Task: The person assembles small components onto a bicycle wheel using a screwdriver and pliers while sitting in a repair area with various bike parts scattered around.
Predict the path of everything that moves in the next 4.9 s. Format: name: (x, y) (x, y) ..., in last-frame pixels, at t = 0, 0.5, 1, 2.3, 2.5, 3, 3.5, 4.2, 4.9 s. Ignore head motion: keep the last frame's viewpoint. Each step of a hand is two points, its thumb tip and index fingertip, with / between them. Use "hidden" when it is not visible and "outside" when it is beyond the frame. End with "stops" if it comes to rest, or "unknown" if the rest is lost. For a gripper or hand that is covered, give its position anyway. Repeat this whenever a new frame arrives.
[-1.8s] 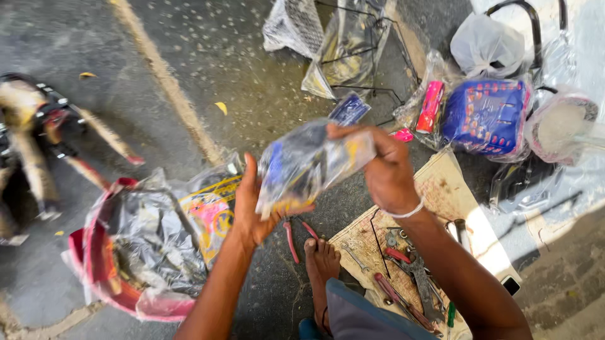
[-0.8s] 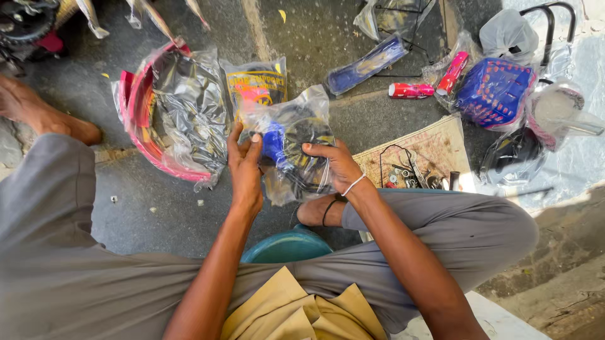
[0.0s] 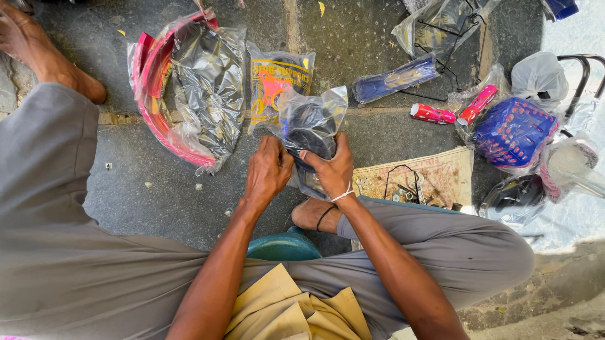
clear printed bag of training wheel parts with blue fittings: (312, 134) (299, 142) (301, 152) (284, 166) (293, 155) (275, 159) (303, 135) (320, 109) (304, 109)
red-handled pliers: (345, 138) (345, 138) (345, 138) (345, 138) (345, 138) (336, 126) (391, 124) stops
blue plastic fittings: (285, 127) (279, 146) (282, 153) (275, 147) (270, 144) (263, 163) (284, 151) (295, 120) hidden
left hand: (285, 152)/(279, 151) (258, 145)/(257, 133) (264, 145)/(265, 140) (261, 131)/(259, 125) (258, 125)/(255, 123) (250, 136)/(251, 123) (282, 112)/(285, 103) (283, 117)/(284, 124) (281, 131)/(272, 132)
right hand: (302, 151)/(322, 135) (305, 155)/(311, 131) (310, 159)/(308, 140) (277, 194)/(287, 195) (285, 207)/(293, 206) (330, 121)/(346, 117) (346, 112)/(353, 113) (344, 109)/(343, 110) (344, 104)/(342, 111)

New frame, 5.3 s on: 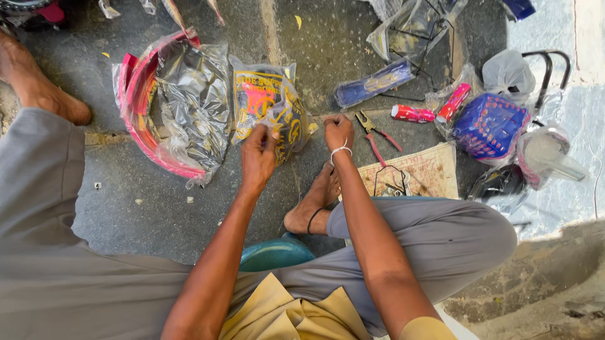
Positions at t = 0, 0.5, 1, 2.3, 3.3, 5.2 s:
clear printed bag of training wheel parts with blue fittings: (286, 127) (285, 139) (278, 140) (261, 158) (262, 169) hidden
black training wheel: hidden hidden hidden (261, 135) (283, 142) (342, 148)
black bent metal bracket: hidden hidden hidden (297, 182) (297, 182) (278, 156)
black bent metal bracket: hidden hidden hidden (294, 150) hidden (277, 139)
left hand: (276, 134)/(265, 144) (257, 148)/(257, 151) (283, 221)/(273, 226) (256, 147)/(256, 150) (238, 139)/(253, 136) unknown
right hand: (327, 125)/(326, 125) (327, 118)/(327, 119) (307, 96)/(314, 97) (302, 164)/(305, 158) (291, 142)/(287, 130) (286, 161)/(296, 154)

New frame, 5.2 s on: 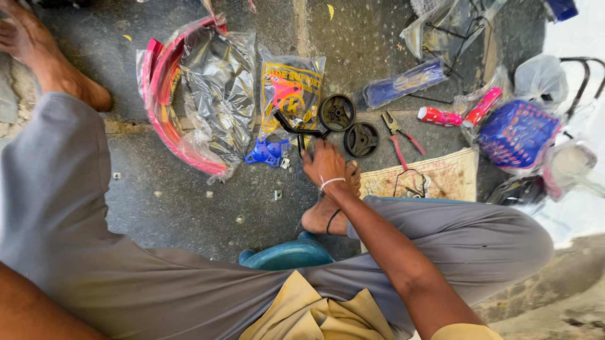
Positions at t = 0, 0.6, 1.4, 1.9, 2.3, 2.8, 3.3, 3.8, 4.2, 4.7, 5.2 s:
yellow printed bag with pink parts: (291, 93) (298, 71) (293, 68) stops
black bent metal bracket: (302, 147) (319, 172) stops
small clear hardware packet: hidden hidden (287, 152) (335, 152) (338, 158) (341, 159) (341, 161) (341, 164) (345, 163) (345, 162) (349, 158)
right hand: (307, 153)/(317, 146) (283, 70)/(278, 55) (289, 147)/(292, 150) (354, 161)/(348, 157) (344, 164)/(340, 161) (341, 168)/(338, 162) (339, 176)/(338, 165) (346, 170)/(343, 161) (345, 171)/(341, 163) (352, 167)/(348, 166) (350, 168)/(343, 165)

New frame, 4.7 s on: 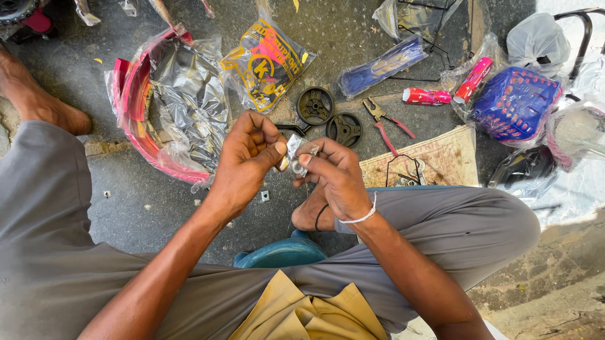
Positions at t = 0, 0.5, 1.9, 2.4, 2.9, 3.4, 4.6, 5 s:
black bent metal bracket: (286, 169) (286, 169) (286, 169) (286, 169) (286, 169) (286, 169) (286, 169) (276, 156)
small clear hardware packet: (298, 154) (302, 149) (296, 146) (300, 145) (301, 148) (299, 146) (277, 204) (277, 204)
left hand: (284, 146)/(274, 137) (295, 159)/(291, 140) (282, 140)/(285, 143) (281, 144)/(287, 143) (277, 140)/(286, 139) (275, 140)/(281, 141) (247, 151)/(263, 158) (238, 151)/(255, 156)
right hand: (305, 158)/(302, 157) (304, 159)/(298, 157) (307, 143)/(307, 141) (294, 141)/(302, 149) (296, 148)/(300, 148) (294, 143)/(298, 149) (301, 169)/(309, 162) (298, 159)/(304, 152)

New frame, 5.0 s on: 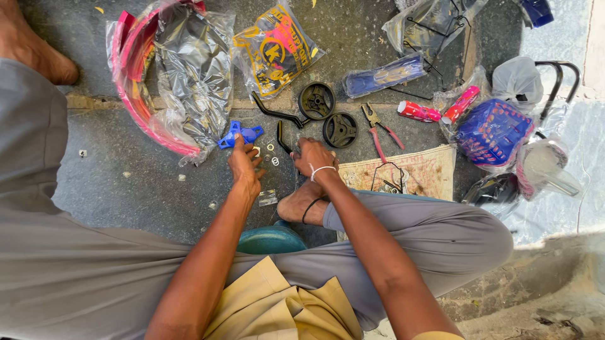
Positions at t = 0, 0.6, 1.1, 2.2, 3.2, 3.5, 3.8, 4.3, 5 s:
black training wheel: (339, 129) (339, 129) (336, 123) (292, 118) (304, 132) (304, 132) (304, 132) (306, 134) (308, 136)
black bent metal bracket: (285, 146) (255, 164) (232, 170) (245, 138) (206, 126) (203, 127) (214, 139) (253, 141) (241, 143)
metal washer: (270, 147) (270, 147) (270, 147) (270, 147) (270, 147) (268, 135) (265, 120) (289, 122) hidden
left hand: (237, 137)/(251, 146) (252, 120)/(258, 123) (237, 157)/(234, 147) (274, 146)/(273, 122) (222, 117)/(222, 98) (227, 119)/(225, 99) (237, 128)/(237, 109) (268, 147)/(270, 128) (253, 140)/(254, 120)
right hand: (296, 154)/(302, 149) (282, 146)/(273, 132) (321, 135)/(357, 107) (339, 109)/(314, 134) (280, 158)/(275, 145) (265, 163)/(264, 155) (267, 126)/(266, 122) (293, 119)/(291, 113) (314, 112)/(327, 104)

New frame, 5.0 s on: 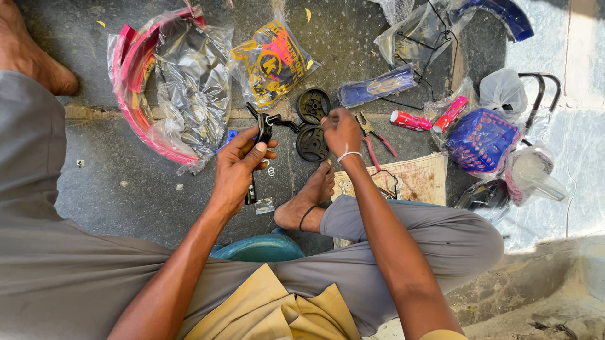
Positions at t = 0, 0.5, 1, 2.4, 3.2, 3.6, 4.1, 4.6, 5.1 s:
black training wheel: (313, 144) (296, 123) (291, 121) (211, 99) (281, 133) (275, 133) (253, 115) (262, 127) (273, 143)
black bent metal bracket: (259, 149) (251, 135) (260, 138) (217, 181) (255, 195) (255, 189) (239, 186) (245, 183) (255, 189)
metal washer: (271, 172) (271, 172) hidden hidden (288, 132) (276, 125) (257, 115) (264, 126) (277, 141)
left hand: (264, 147)/(264, 128) (256, 143)/(253, 123) (262, 148)/(260, 127) (216, 132)/(216, 110) (276, 156)/(280, 143) (268, 152)/(276, 141) (245, 141)/(257, 125) (238, 142)/(263, 136) (248, 147)/(277, 150)
right hand: (320, 120)/(331, 112) (304, 122)/(307, 109) (309, 132)/(291, 88) (272, 165)/(266, 156) (289, 129)/(289, 123) (291, 130)/(292, 123) (277, 164)/(274, 156) (299, 134)/(301, 128) (299, 149)/(303, 143)

